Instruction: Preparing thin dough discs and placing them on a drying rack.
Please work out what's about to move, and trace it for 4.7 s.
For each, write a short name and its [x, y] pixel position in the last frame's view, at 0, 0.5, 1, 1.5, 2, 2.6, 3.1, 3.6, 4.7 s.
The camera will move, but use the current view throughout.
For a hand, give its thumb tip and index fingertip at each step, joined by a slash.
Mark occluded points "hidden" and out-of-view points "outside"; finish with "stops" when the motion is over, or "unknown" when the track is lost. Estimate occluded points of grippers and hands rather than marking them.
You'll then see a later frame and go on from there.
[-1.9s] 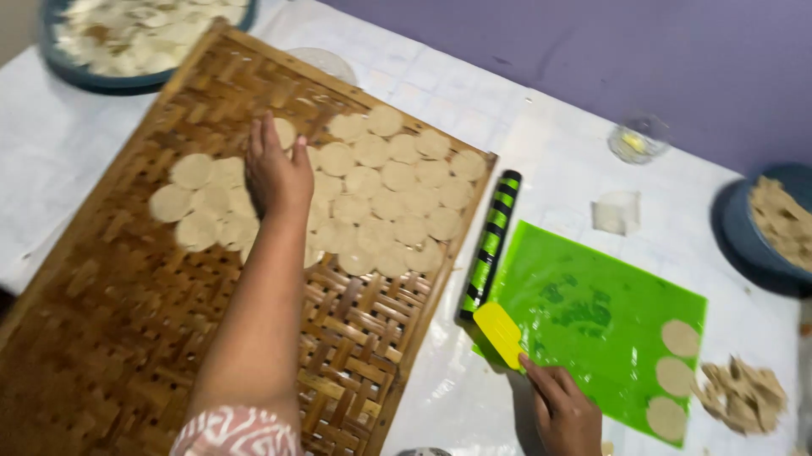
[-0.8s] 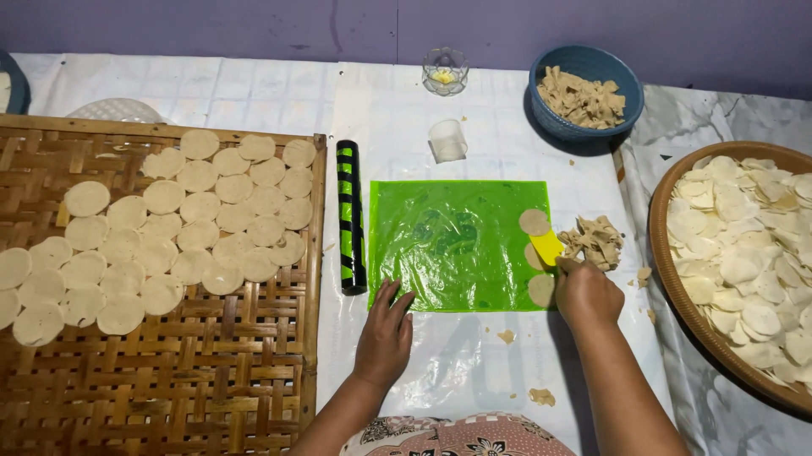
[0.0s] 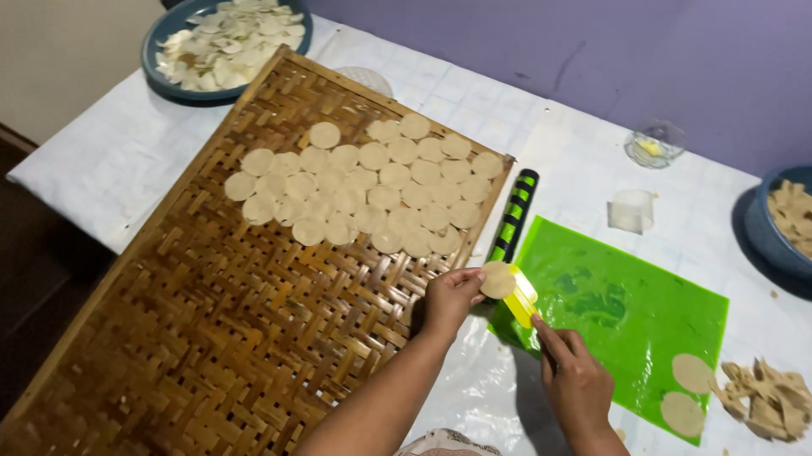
yellow plastic spatula: [533, 319] [525, 325] [551, 340] [564, 355] outside outside outside [547, 363] [529, 358]
thin dough disc: [496, 280] [294, 142] stops
thin dough disc: [683, 413] [683, 413] [683, 413] [683, 413] [683, 413] [678, 408] [653, 392] [520, 313] [276, 134]
left hand: [480, 279]/[482, 274] [288, 151]/[288, 145] [277, 132]/[280, 133] [344, 158]/[329, 134] [539, 347]/[552, 329] [538, 357]/[552, 340] [540, 347]/[549, 333] [508, 315]/[507, 310] [264, 126]/[263, 121]
right hand: [545, 347]/[538, 317] [540, 350]/[532, 328] [560, 359]/[556, 343] [574, 386]/[570, 357] outside outside outside [563, 393]/[555, 363] [535, 369]/[530, 352]

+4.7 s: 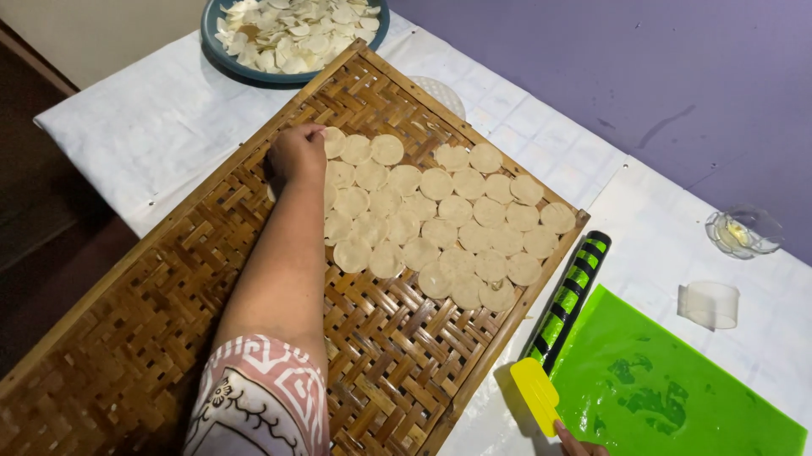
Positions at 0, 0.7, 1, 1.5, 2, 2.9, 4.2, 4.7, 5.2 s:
yellow plastic spatula: [554, 424] outside outside outside [595, 451] [581, 437] outside outside outside
thin dough disc: outside outside outside outside [582, 401] [419, 163] [425, 158] stops
left hand: [321, 135]/[321, 129] [573, 359]/[590, 326] outside/[617, 440] [598, 445]/[605, 421] [583, 405]/[579, 396] [420, 154]/[420, 152] outside outside/[795, 447] outside
right hand: [560, 437]/[557, 418] outside outside outside outside outside/[588, 442] outside outside outside

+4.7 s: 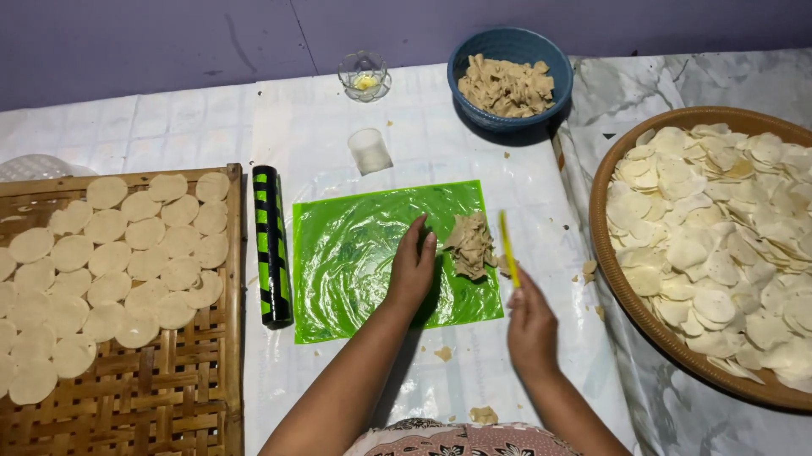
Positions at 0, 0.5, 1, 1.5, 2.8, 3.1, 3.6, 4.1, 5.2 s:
yellow plastic spatula: [513, 270] [538, 274] stops
green and black striped rolling pin: [270, 246] [270, 246] [270, 246] [270, 246] [371, 247] [371, 263] [375, 254] [372, 245] [375, 299]
clump of dough scraps: [469, 246] [474, 239] [405, 256] [385, 256] [375, 260] [371, 259] [377, 263] [374, 260] [369, 271]
left hand: [434, 237]/[427, 216] [482, 256]/[484, 240] [397, 258]/[385, 219] [304, 257]/[279, 229] [313, 204]/[303, 175] [316, 243]/[313, 216] [318, 226]/[319, 200] [307, 202]/[306, 172] [317, 302]/[313, 269]
right hand: [520, 289]/[519, 263] [536, 287]/[536, 259] [402, 258]/[394, 245] [401, 259]/[396, 255] [381, 200]/[398, 172] [384, 235]/[406, 207] [390, 223]/[403, 196] [378, 198]/[395, 176] [390, 288]/[414, 253]

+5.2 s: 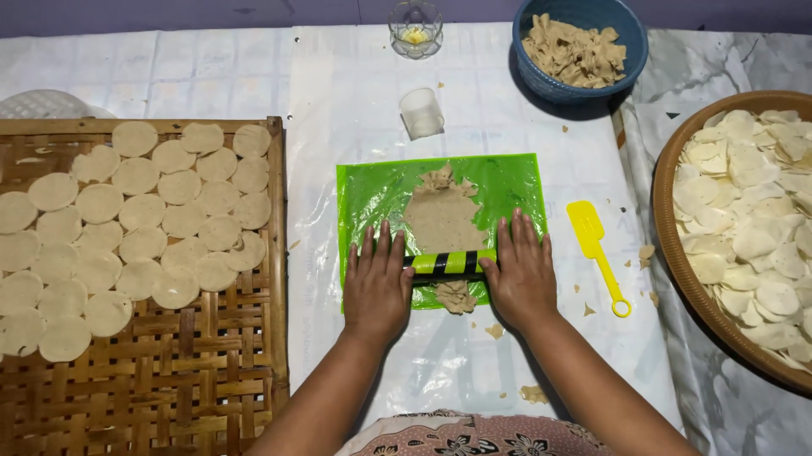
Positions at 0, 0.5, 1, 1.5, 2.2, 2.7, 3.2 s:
green and black striped rolling pin: [449, 265] [441, 214] [444, 229] [485, 219] [462, 286] [446, 244] [449, 251]
left hand: [412, 266]/[402, 233] [401, 178]/[387, 151] [409, 211]/[396, 180] [459, 290]/[456, 273] [417, 264]/[418, 237] [404, 191]/[395, 160] [410, 208]/[402, 180]
right hand: [482, 255]/[502, 222] [472, 164]/[482, 137] [466, 194]/[470, 171] [514, 257]/[529, 223] [484, 305]/[497, 259] [480, 200]/[495, 176] [480, 223]/[493, 195]

